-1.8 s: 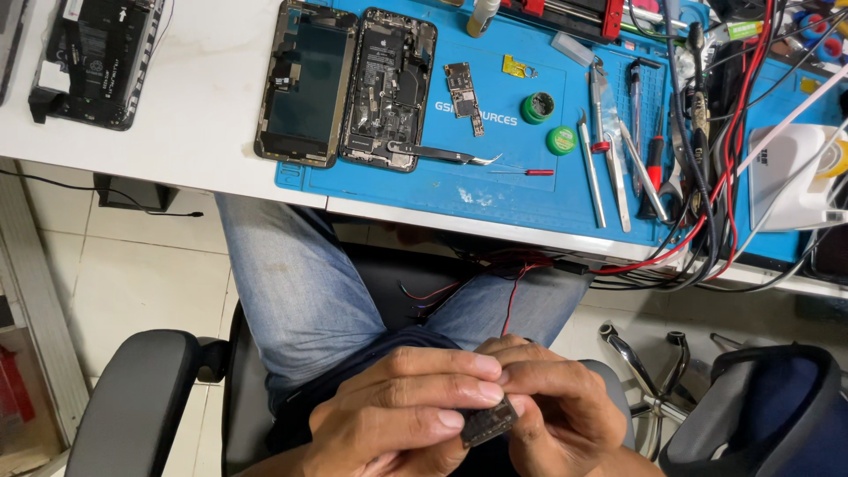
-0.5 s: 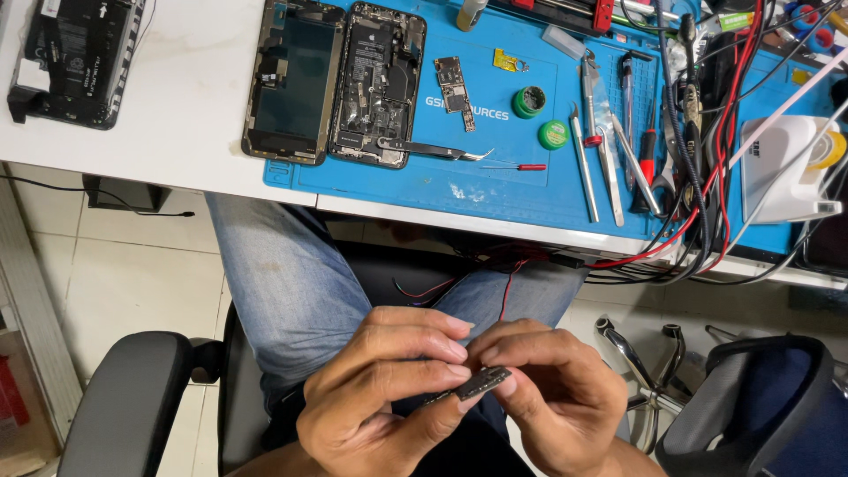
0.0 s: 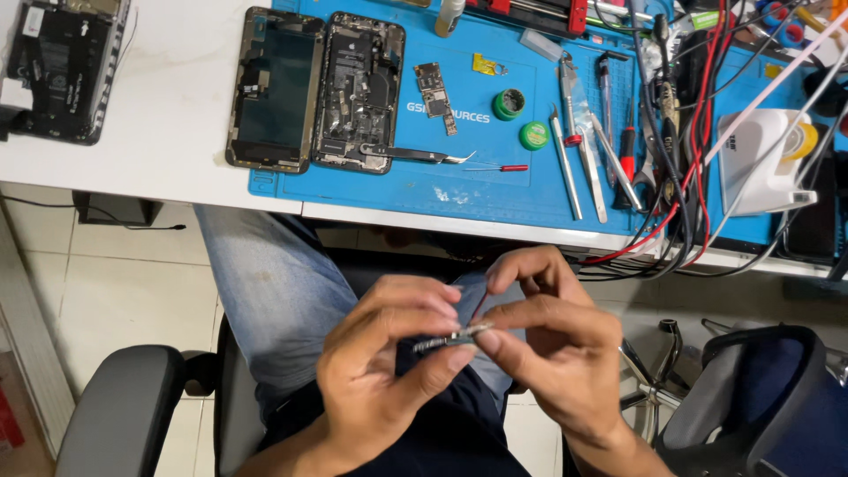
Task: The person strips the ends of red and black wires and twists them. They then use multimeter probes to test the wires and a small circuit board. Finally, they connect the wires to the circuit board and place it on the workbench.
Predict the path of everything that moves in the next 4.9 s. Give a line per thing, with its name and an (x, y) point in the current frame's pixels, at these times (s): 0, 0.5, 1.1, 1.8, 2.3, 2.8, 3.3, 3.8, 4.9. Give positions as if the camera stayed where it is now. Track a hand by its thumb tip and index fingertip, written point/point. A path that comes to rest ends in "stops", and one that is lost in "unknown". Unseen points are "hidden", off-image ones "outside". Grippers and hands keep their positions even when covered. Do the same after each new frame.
small L-shaped circuit board: (448, 341) (485, 223) (477, 219) (463, 229) (450, 191) (451, 186) (456, 183) stops
thin red and black wire with connector: (478, 305) hidden hidden hidden (470, 242) (455, 248) (473, 234) stops
left hand: (464, 348)/(450, 331) (498, 250)/(490, 234) (495, 239)/(494, 232) (482, 237)/(479, 245) (471, 203)/(469, 209) (477, 203)/(466, 204) (436, 220)/(439, 211) (419, 196)/(422, 183) (429, 191)/(433, 181)
right hand: (480, 338)/(479, 323) (510, 230)/(506, 236) (502, 209)/(501, 211) (494, 218)/(493, 220) (492, 231)/(502, 184) (451, 262)/(475, 226) (473, 248)/(486, 213) (490, 225)/(488, 197) (478, 207)/(472, 185)

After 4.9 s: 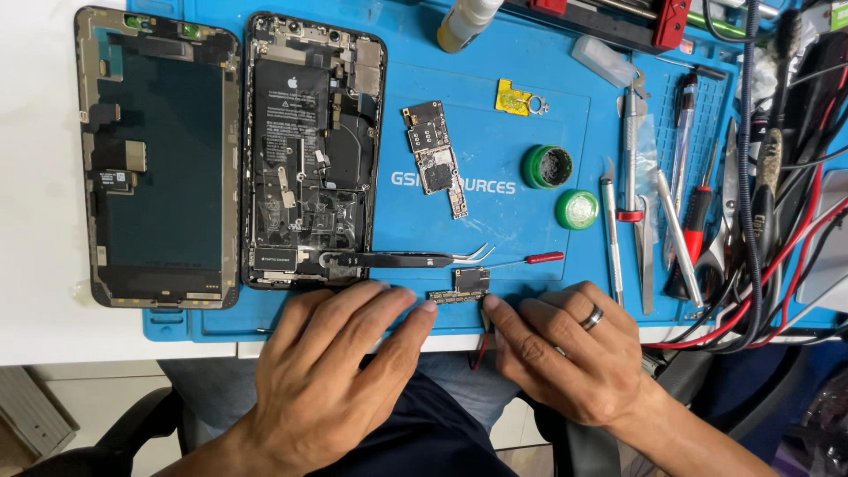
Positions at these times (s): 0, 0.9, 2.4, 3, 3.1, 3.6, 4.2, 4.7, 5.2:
black curved-tip tweezers: (404, 258) (404, 258) (404, 258) (404, 258) (404, 258) (404, 258) (404, 258) (409, 253) outside
red multimeter probe with lead: hidden hidden hidden (775, 404) (712, 380) outside outside (698, 414) hidden
left hand: (427, 322)/(433, 310) (434, 314)/(433, 293) (230, 312)/(97, 298) (148, 344)/(148, 347) (199, 349)/(206, 363) outside outside (405, 270)/(405, 272) outside
right hand: (495, 327)/(489, 301) (508, 320)/(493, 299) (786, 397)/(767, 387) (797, 373)/(793, 393) (787, 392)/(782, 401) outside outside (688, 419)/(722, 405) outside/(519, 462)

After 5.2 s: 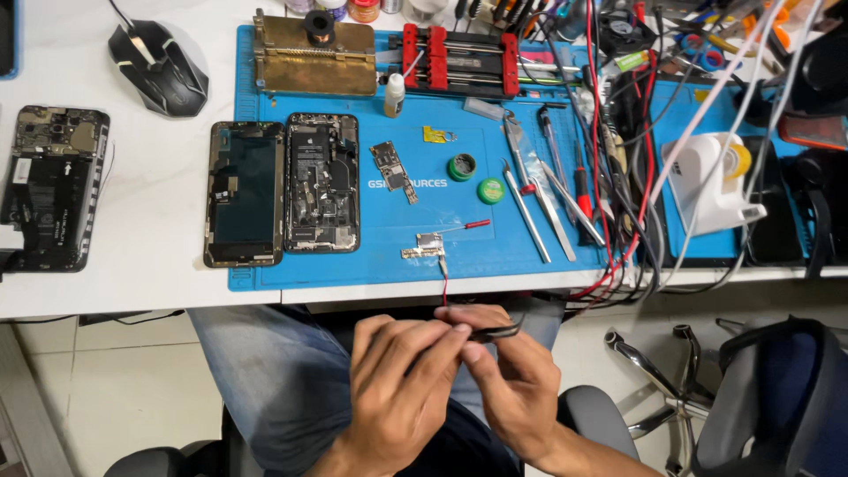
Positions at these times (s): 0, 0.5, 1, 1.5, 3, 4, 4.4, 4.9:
black curved-tip tweezers: (488, 333) (455, 251) (454, 250) (451, 258) stops
left hand: (457, 344)/(465, 328) (395, 243)/(401, 242) (398, 246)/(403, 245) (392, 242)/(396, 243) (395, 240)/(398, 242) stops
right hand: (469, 346)/(456, 317) (471, 242)/(456, 223) (467, 241)/(459, 228) (458, 248)/(454, 241) (450, 249)/(445, 241) (443, 253)/(444, 239) stops

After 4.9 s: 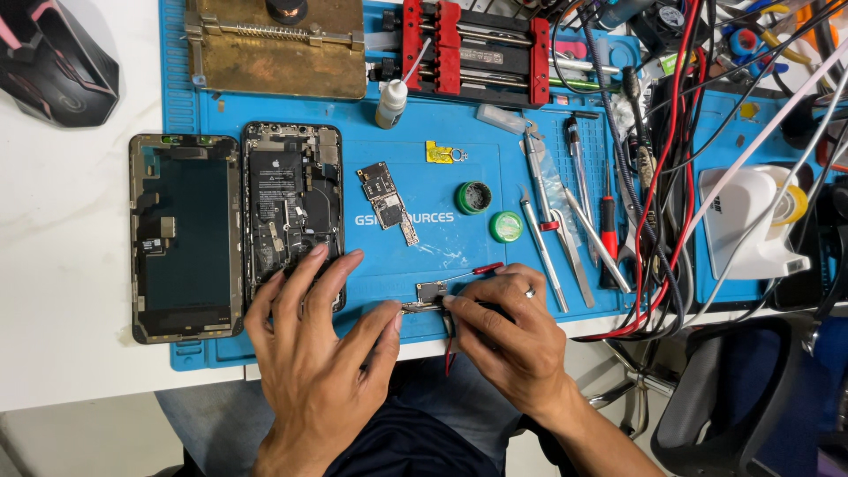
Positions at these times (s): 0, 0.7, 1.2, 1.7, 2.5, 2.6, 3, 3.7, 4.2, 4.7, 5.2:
black curved-tip tweezers: (450, 305) (426, 306) (425, 305) (424, 305) (453, 303) stops

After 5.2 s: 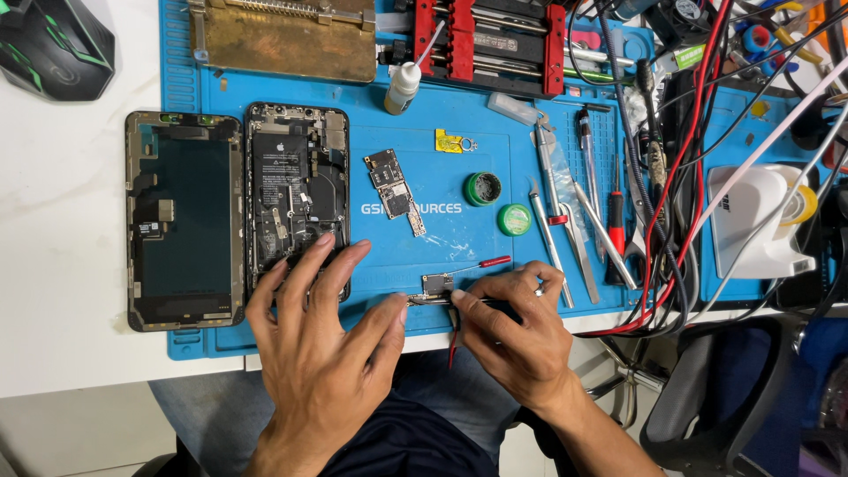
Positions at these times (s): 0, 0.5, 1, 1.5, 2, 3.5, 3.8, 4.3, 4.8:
black curved-tip tweezers: (468, 299) (469, 301) (470, 301) (469, 302) (521, 277) (595, 250) stops
tiny red-handled screwdriver: (488, 261) (488, 261) (488, 261) (488, 261) (488, 261) (508, 246) (512, 239) stops
left hand: (400, 305)/(403, 309) (402, 303)/(406, 309) (404, 303)/(406, 310) (406, 304)/(405, 309) (400, 303)/(403, 311) (468, 335)/(458, 280) (467, 333)/(448, 282) (468, 335)/(452, 280) (430, 312)/(422, 294)
right hand: (456, 311)/(457, 298) (457, 310)/(456, 298) (457, 309)/(455, 299) (456, 310)/(456, 299) (527, 287)/(537, 260) (525, 259)/(523, 243) (490, 310)/(486, 279) (485, 323)/(479, 282) (478, 322)/(474, 283)

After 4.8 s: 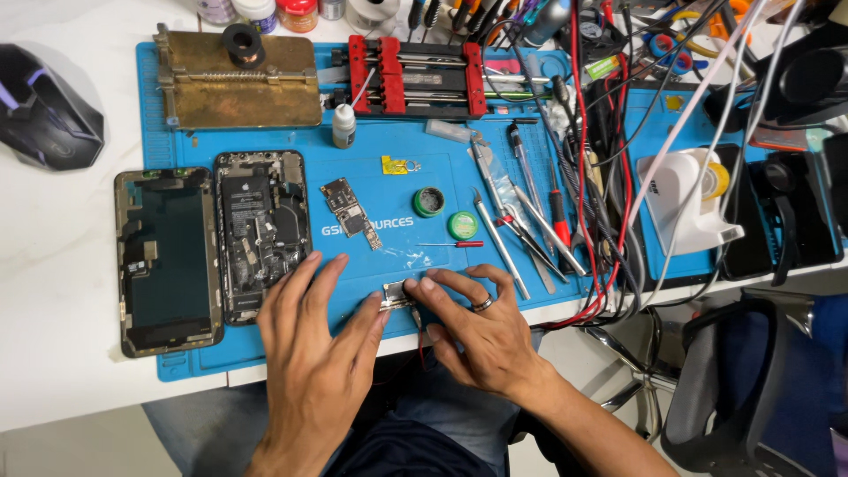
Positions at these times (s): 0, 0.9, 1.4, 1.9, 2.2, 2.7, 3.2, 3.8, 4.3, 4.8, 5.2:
black curved-tip tweezers: (531, 244) (531, 244) (531, 244) (531, 244) (531, 244) (531, 244) (531, 244) (531, 244) (527, 242) (422, 301) (417, 305)
left hand: (386, 313)/(378, 298) (376, 312)/(377, 308) (396, 328)/(405, 308) (413, 331)/(414, 317) (410, 334)/(408, 316) (403, 336)/(410, 311) (405, 334)/(408, 310) (403, 337)/(409, 309) (370, 322)/(368, 306) (362, 318)/(361, 317) (361, 316)/(365, 312)
right hand: (436, 320)/(423, 283) (439, 320)/(430, 282) (443, 318)/(433, 280) (441, 323)/(434, 280) (438, 320)/(431, 282) (446, 314)/(442, 278) (470, 306)/(458, 268) (458, 311)/(447, 275) (523, 247)/(532, 237) (440, 304)/(431, 291) (429, 306)/(422, 295)

